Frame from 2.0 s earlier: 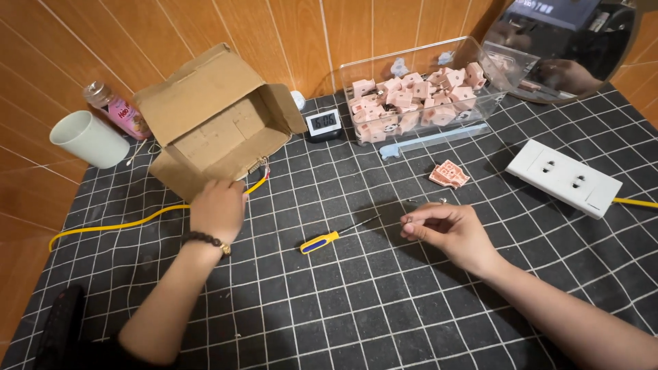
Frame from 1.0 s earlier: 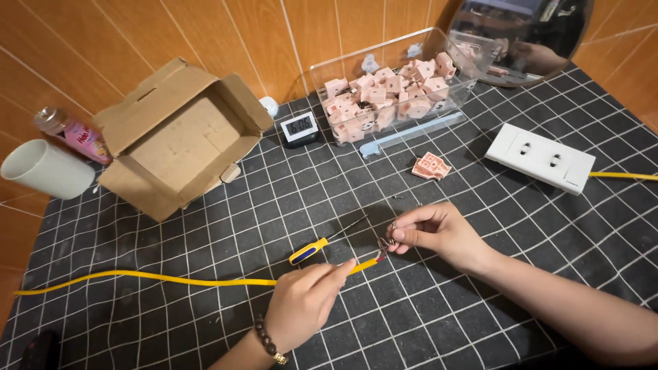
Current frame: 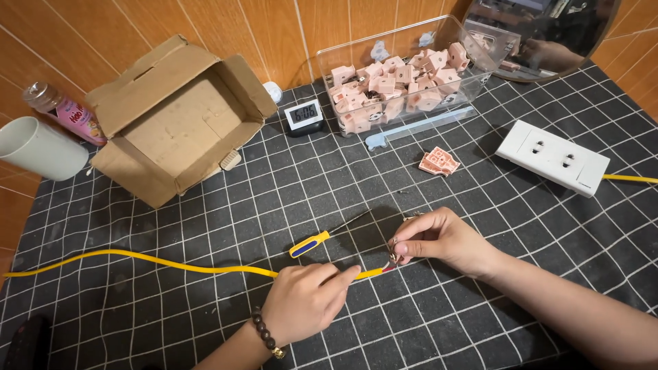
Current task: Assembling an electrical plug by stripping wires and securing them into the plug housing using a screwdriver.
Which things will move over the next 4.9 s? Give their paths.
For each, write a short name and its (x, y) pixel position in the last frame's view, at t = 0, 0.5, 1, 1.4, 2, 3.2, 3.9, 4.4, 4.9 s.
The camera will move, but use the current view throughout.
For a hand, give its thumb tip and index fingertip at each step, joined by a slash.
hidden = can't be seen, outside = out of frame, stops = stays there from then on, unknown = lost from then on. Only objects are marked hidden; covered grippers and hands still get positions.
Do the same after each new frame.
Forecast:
yellow electrical cable: (195, 268) (196, 270) (196, 268) (198, 273) (198, 273) (199, 275) (195, 276) (193, 276) (192, 284)
left hand: (343, 283)/(357, 268) (344, 289)/(357, 275) (343, 286)/(356, 272) (346, 295)/(360, 281) (344, 293)/(359, 280) (343, 291)/(358, 272) (341, 289)/(357, 270) (343, 291)/(358, 273) (351, 296)/(364, 279)
right hand: (400, 252)/(394, 248) (402, 251)/(395, 247) (402, 267)/(395, 262) (399, 257)/(394, 253) (399, 253)/(393, 249) (398, 249)/(389, 244) (399, 251)/(394, 247) (399, 249)/(392, 245) (396, 239)/(391, 241)

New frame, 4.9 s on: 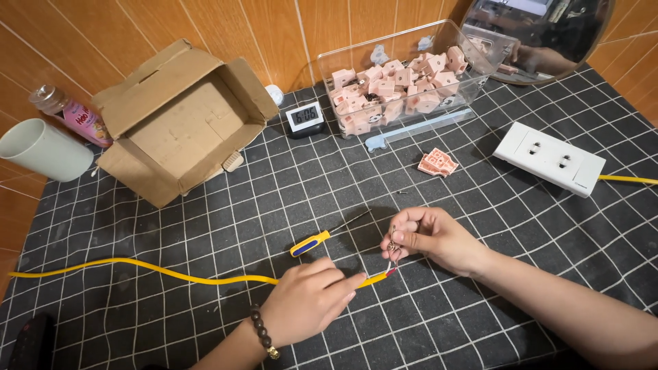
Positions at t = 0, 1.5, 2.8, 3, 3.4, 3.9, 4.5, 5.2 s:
yellow electrical cable: (195, 280) (197, 269) (199, 268) (200, 266) (197, 268) stops
yellow and blue screwdriver: (323, 236) (331, 264) (332, 258) (326, 261) (340, 282) (337, 277) (337, 280) (340, 287)
metal plug prong: (393, 241) (396, 230) (396, 232) (400, 222) (390, 218) (378, 209) (383, 211) (385, 220)
metal plug prong: hidden hidden hidden hidden hidden (412, 220) (405, 206) (395, 224)
left hand: (351, 294)/(364, 276) (330, 269)/(333, 252) (331, 265)/(339, 247) (339, 262)/(333, 232) (341, 277)/(346, 265) (339, 275)/(344, 263) (343, 274)/(346, 266) (346, 279)/(352, 267)
right hand: (396, 238)/(391, 239) (400, 226)/(397, 224) (399, 227)/(396, 226) (407, 215)/(402, 214) (410, 213)/(401, 209) (422, 222)/(413, 216) (410, 210)/(403, 208) (404, 229)/(397, 224)

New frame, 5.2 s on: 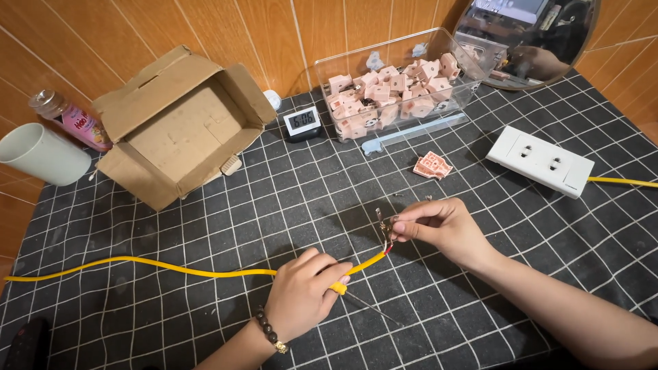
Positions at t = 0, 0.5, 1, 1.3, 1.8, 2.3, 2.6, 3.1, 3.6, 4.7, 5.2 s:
yellow and blue screwdriver: (338, 288) (338, 287) (337, 286) (336, 285) (336, 284) (329, 258) (329, 260) (331, 257) (340, 264) (336, 266) (333, 262)
left hand: (345, 280)/(350, 268) (344, 278)/(349, 268) (344, 279)/(349, 270) (342, 279)/(348, 270) (346, 279)/(351, 259) (328, 271)/(323, 249) (326, 268)/(325, 251) (323, 275)/(339, 267) (338, 273)/(340, 255) (342, 279)/(340, 253) (331, 269)/(331, 250)

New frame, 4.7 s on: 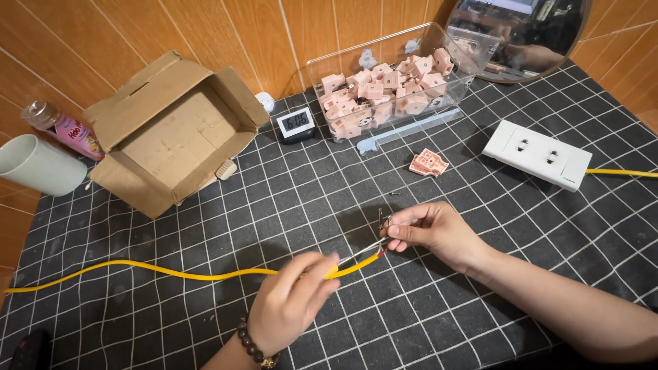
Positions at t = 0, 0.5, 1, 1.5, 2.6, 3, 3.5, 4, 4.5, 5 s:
yellow electrical cable: (192, 276) (192, 275) (190, 277) (190, 280) (183, 280) (188, 292) (188, 301) (190, 304) stops
yellow and blue screwdriver: (331, 269) (328, 265) (318, 246) (310, 249) (271, 210) stops
metal plug prong: (381, 220) (382, 220) (379, 219) (379, 218) (331, 194) (376, 230) (381, 221) (377, 227) (377, 223) (377, 220)
metal plug prong: (389, 231) (388, 230) (388, 226) (391, 228) (337, 200) (382, 232) (388, 221) (384, 226) (388, 218) (388, 220)
pink plug housing half: (426, 163) (426, 163) (426, 163) (426, 163) (419, 181) (398, 219) (387, 225) stops
left hand: (337, 282)/(335, 256) (326, 272)/(326, 253) (315, 254)/(317, 237) (339, 278)/(347, 264) (325, 262)/(332, 242) (336, 285)/(354, 256) (330, 291)/(357, 263) (332, 292)/(358, 266) stops
right hand: (394, 232)/(385, 229) (392, 233)/(385, 231) (393, 229)/(386, 226) (395, 232)/(388, 226) (420, 194)/(416, 179) (392, 234)/(376, 211) (407, 251)/(366, 212) (379, 239)/(363, 222) (382, 227)/(364, 221) (383, 228)/(364, 224)

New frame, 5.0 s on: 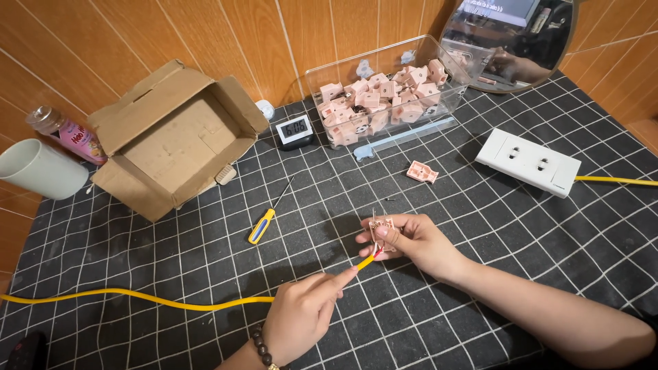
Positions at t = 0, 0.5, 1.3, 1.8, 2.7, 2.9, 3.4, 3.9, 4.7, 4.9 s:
yellow electrical cable: (190, 307) (191, 306) (188, 313) (204, 304) (200, 295) (200, 296) (195, 300) (190, 309) (184, 302) (199, 310)
metal plug prong: (374, 223) (373, 226) (370, 221) (377, 228) hidden hidden hidden hidden hidden (371, 239)
pink plug housing half: (382, 232) (379, 234) (381, 234) (389, 239) (385, 246) (384, 249) (382, 249) stops
pink plug housing half: (422, 173) (422, 173) (422, 173) (422, 173) (422, 173) (422, 173) (422, 173) (422, 173) (382, 195) (371, 202)
left hand: (331, 296)/(356, 271) (332, 295)/(358, 271) (337, 298)/(359, 269) (362, 278)/(359, 277) (375, 225)/(375, 225) (377, 229)/(375, 229) (374, 230)/(375, 228) (373, 235)/(374, 228) (425, 178)/(427, 172) (369, 208)/(375, 184)
right hand: (380, 231)/(362, 227) (376, 241)/(360, 225) (384, 227)/(363, 225) (388, 230)/(366, 233) (376, 233)/(375, 258) (373, 236)/(372, 260) (369, 241)/(370, 258) (372, 240)/(372, 259) (377, 243)/(374, 263) (378, 246)/(373, 260)

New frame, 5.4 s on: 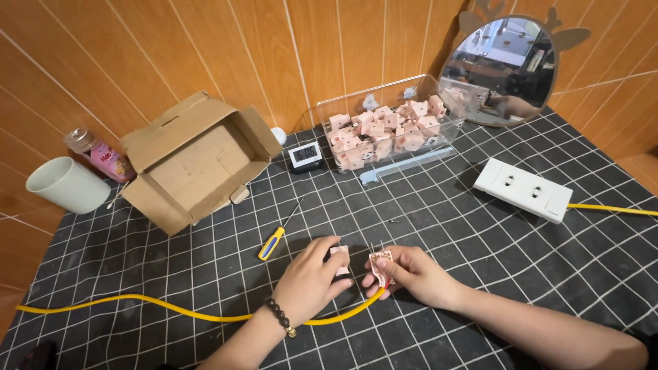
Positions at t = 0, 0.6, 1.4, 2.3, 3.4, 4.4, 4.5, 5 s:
yellow electrical cable: (200, 317) (207, 309) (209, 306) (205, 310) stops
metal plug prong: (373, 251) (372, 249) (370, 247) hidden (348, 251) hidden hidden hidden
metal plug prong: (382, 248) (380, 247) (377, 246) hidden (357, 249) hidden hidden hidden
pink plug housing half: (381, 266) (386, 268) (383, 263) (361, 274) (361, 273) (367, 267) (368, 268) (371, 272)
pink plug housing half: (340, 259) (373, 270) (376, 263) (363, 271) (363, 270) (365, 265) (365, 266) (369, 270)
small metal screw: (394, 220) (394, 220) (394, 220) hidden (376, 257) hidden hidden hidden
left hand: (346, 283)/(343, 263) (375, 292)/(372, 268) (375, 288)/(376, 267) (362, 267)/(359, 266) (358, 261)/(358, 258) (363, 273)/(360, 261) (363, 273)/(362, 261) (366, 279)/(365, 265)
right hand: (381, 261)/(369, 271) (383, 268)/(370, 270) (380, 285)/(363, 261) (402, 235)/(391, 216) (379, 262)/(375, 258) (371, 282)/(374, 258) stops

